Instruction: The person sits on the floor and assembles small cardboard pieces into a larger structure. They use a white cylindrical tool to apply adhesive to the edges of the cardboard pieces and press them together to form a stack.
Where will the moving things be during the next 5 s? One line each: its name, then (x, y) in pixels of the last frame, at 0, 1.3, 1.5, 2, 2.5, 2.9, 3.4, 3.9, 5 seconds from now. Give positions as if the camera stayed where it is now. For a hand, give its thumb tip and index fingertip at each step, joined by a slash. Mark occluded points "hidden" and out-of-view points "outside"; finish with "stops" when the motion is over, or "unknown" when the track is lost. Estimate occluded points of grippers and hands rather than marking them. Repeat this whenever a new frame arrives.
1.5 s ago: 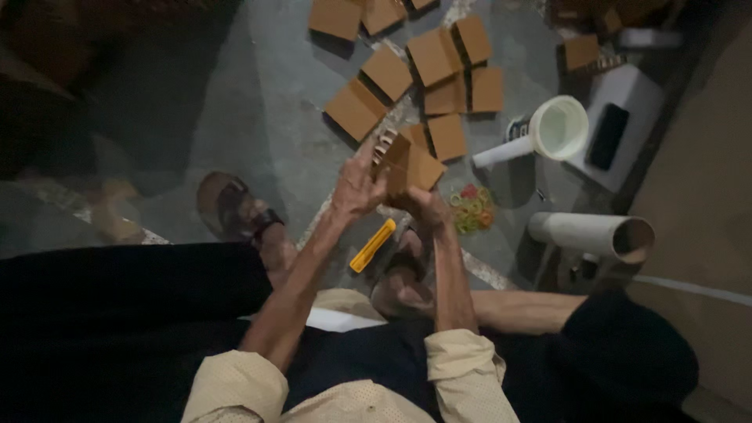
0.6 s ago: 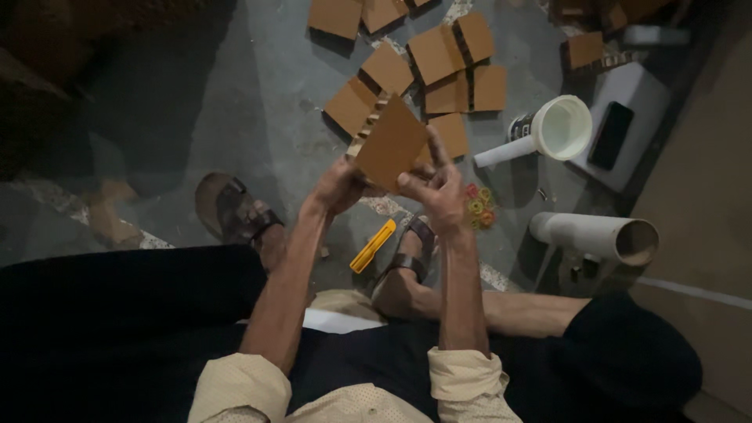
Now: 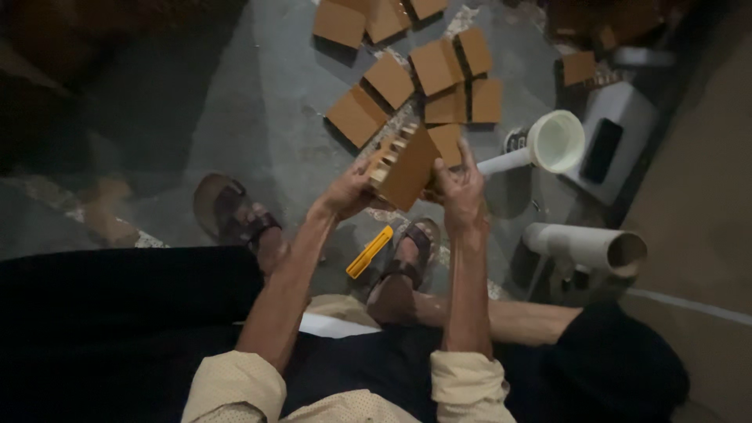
folded honeycomb cardboard piece: (372, 99) (375, 120) (374, 125) (367, 144) (361, 140) (372, 143) (372, 139) (366, 147) (367, 174)
thin rubber band: hidden hidden hidden hidden hidden (420, 191) (372, 155) (355, 163) (370, 187)
left hand: (381, 172)/(392, 151) (339, 132)/(342, 124) (341, 132)/(339, 124) (379, 157)/(336, 130) (378, 152)/(335, 124) (378, 141)/(338, 99) (364, 136)/(374, 125) (332, 146)/(343, 128) (359, 153)/(361, 140)
right hand: (441, 158)/(462, 137) (422, 125)/(417, 106) (380, 159)/(386, 156) (378, 181)/(391, 160) (408, 193)/(414, 191) (426, 181)/(425, 181) (396, 156)/(398, 139) (376, 176)/(383, 140) (397, 170)/(392, 155)

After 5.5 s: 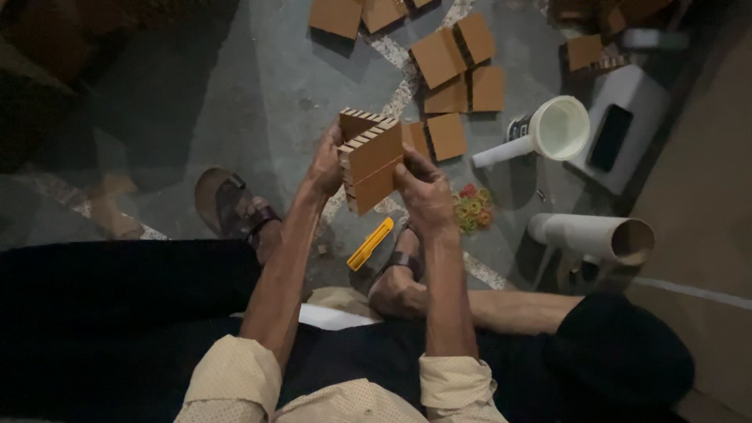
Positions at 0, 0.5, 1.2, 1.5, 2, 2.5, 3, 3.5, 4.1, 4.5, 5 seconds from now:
folded honeycomb cardboard piece: (434, 137) (434, 137) (434, 137) (423, 142) (415, 143) (392, 156) (383, 161) (384, 150) stops
left hand: (358, 134)/(365, 120) (358, 130)/(351, 117) (357, 162)/(338, 143) (399, 168)/(385, 127) (379, 157)/(374, 140) (362, 163)/(357, 139) (387, 172)/(363, 126) (388, 161)/(360, 127) (390, 161)/(359, 131) stops
right hand: (400, 168)/(399, 145) (410, 176)/(417, 147) (529, 44)/(521, 36) (474, 109)/(484, 97) (431, 160)/(439, 150) (408, 187)/(414, 181) (393, 198)/(389, 176) (407, 158)/(394, 154) (434, 179)/(442, 176) (448, 216)/(459, 212) (446, 215)/(452, 215)

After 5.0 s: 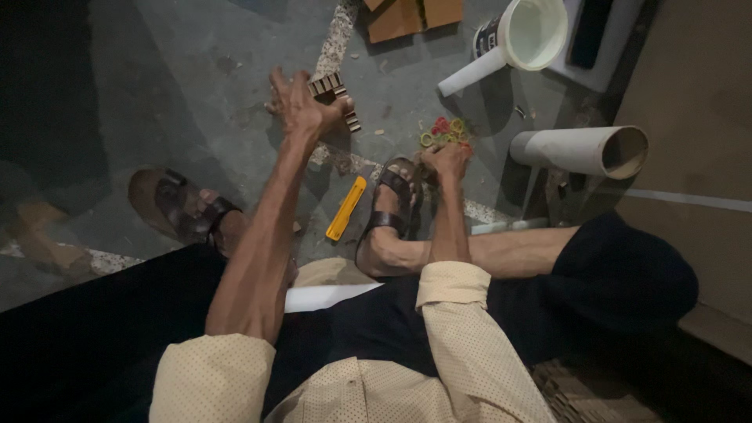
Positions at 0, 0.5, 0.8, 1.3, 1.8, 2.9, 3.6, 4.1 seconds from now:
folded honeycomb cardboard piece: (336, 98) (337, 97) (341, 99) (337, 108) (337, 108) (341, 98) (357, 97) (347, 93)
thin rubber band: hidden (417, 127) (377, 112) (367, 95) (347, 98) (334, 121) (352, 108) (342, 116)
left hand: (349, 106)/(310, 77) (351, 101)/(304, 64) (351, 87)/(299, 41) (317, 79)/(324, 70) (343, 95)/(342, 89) (297, 113)/(299, 85) (352, 141)/(335, 88) (330, 112)/(327, 113)
right hand: (427, 151)/(435, 149) (422, 120)/(423, 121) (383, 101)/(387, 96) (384, 87)/(388, 84) (362, 101)/(356, 94) (363, 137)/(363, 107) (363, 110)/(371, 106) (351, 111)/(362, 103)

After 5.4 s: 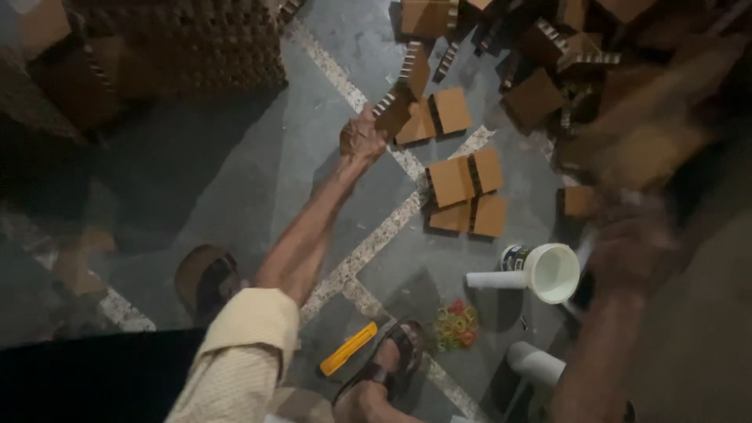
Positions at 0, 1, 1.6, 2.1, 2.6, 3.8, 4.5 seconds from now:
folded honeycomb cardboard piece: (402, 93) (400, 232) (401, 242) (400, 239) (396, 236) (406, 241) (394, 240)
thin rubber band: hidden hidden hidden hidden hidden (428, 271) (387, 261)
left hand: (381, 134)/(370, 105) (372, 226)/(375, 208) (398, 243)/(380, 213) (399, 241)/(382, 214) (394, 238)/(381, 213) (408, 227)/(402, 190) (363, 228)/(390, 202)
right hand: (619, 207)/(605, 202) (393, 256)/(409, 237) (415, 237)/(399, 229) (425, 241)/(415, 231) (460, 303)/(464, 302) (435, 272)/(437, 268) (424, 284)/(435, 232)

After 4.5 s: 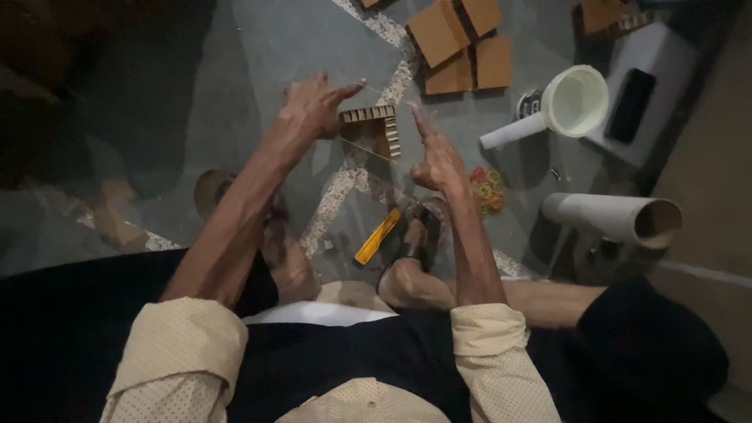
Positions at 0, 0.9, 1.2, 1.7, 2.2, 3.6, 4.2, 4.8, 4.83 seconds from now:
folded honeycomb cardboard piece: (376, 128) (398, 131) (405, 128) (400, 126) (399, 134) hidden hidden hidden hidden
folded honeycomb cardboard piece: outside outside outside outside outside (356, 71) (347, 90) (378, 121) (375, 121)
thin rubber band: (374, 153) (395, 140) (401, 135) (397, 129) (395, 141) hidden hidden hidden hidden
left hand: (339, 122)/(360, 85) (379, 131)/(372, 96) (384, 126)/(385, 100) (379, 101)/(346, 52) outside (334, 107)/(339, 91) (340, 114)/(343, 98) (374, 134)/(350, 111) (375, 136)/(350, 113)
right hand: (418, 168)/(417, 108) (403, 147)/(406, 144) (406, 139)/(407, 138) (410, 131)/(425, 137) (412, 141)/(420, 148) (485, 21)/outside (375, 126)/(383, 118) (386, 127)/(375, 131) (385, 125)/(372, 132)

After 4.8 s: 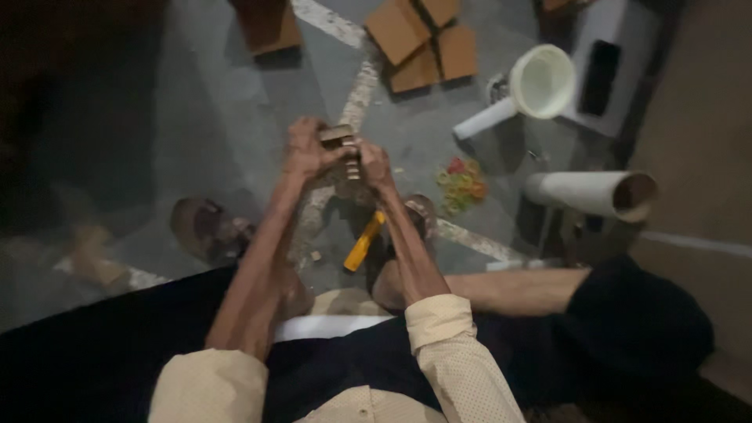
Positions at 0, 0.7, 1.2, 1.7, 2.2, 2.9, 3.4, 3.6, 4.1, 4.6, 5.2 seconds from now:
thin rubber band: hidden hidden hidden hidden hidden (433, 176) (409, 153) (378, 147) (367, 141) (337, 164) (352, 174)
left hand: (353, 151)/(326, 130) (350, 146)/(320, 134) (350, 147)/(318, 130) (349, 147)/(317, 131) (349, 148)/(316, 129) (350, 148)/(318, 130) (350, 146)/(322, 125) (345, 133)/(320, 108) (363, 148)/(361, 143) (304, 146)/(320, 105) (324, 151)/(322, 132)
right hand: (363, 139)/(351, 146) (367, 134)/(353, 127) (453, 176)/(460, 171) (453, 171)/(457, 173) (449, 167)/(453, 167) (435, 173)/(439, 172) (415, 152)/(418, 149) (386, 147)/(388, 142) (379, 140)/(375, 138) (379, 171)/(379, 117) (372, 187)/(367, 151)

